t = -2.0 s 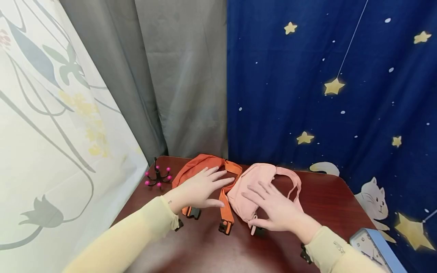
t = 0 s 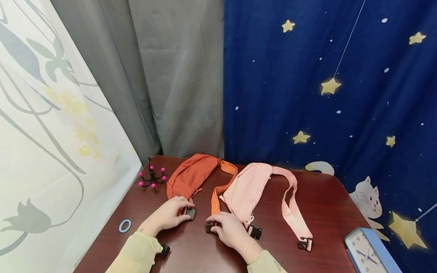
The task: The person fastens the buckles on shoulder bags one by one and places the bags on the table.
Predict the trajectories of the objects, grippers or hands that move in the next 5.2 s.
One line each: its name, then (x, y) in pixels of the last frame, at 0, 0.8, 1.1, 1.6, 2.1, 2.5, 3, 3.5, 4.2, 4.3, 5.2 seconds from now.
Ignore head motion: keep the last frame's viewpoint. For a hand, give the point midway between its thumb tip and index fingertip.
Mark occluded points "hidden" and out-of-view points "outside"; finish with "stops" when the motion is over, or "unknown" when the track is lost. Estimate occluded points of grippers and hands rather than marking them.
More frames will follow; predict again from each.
right hand: (205, 225) (200, 217) (197, 216) (194, 214) stops

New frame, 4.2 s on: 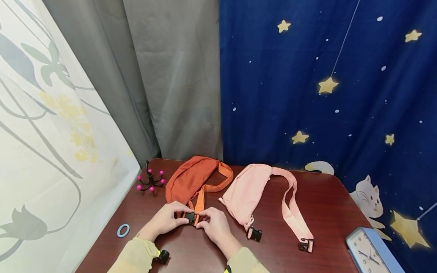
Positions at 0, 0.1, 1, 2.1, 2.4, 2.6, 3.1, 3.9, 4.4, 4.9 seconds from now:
left hand: (187, 218) (187, 217) (187, 217) (187, 217) (188, 217) (190, 212) (211, 210) (252, 225) (256, 228) (256, 234)
right hand: (192, 221) (192, 220) (191, 219) (190, 219) (190, 220) (192, 219) (225, 211) (286, 230) (287, 240) (285, 238)

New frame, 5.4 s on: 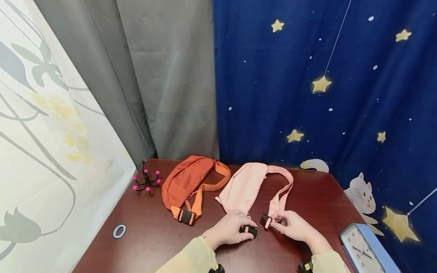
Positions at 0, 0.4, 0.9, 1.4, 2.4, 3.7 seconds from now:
left hand: (252, 234) (251, 228) (250, 225) (250, 227) stops
right hand: (267, 226) (261, 221) (259, 225) (256, 226) stops

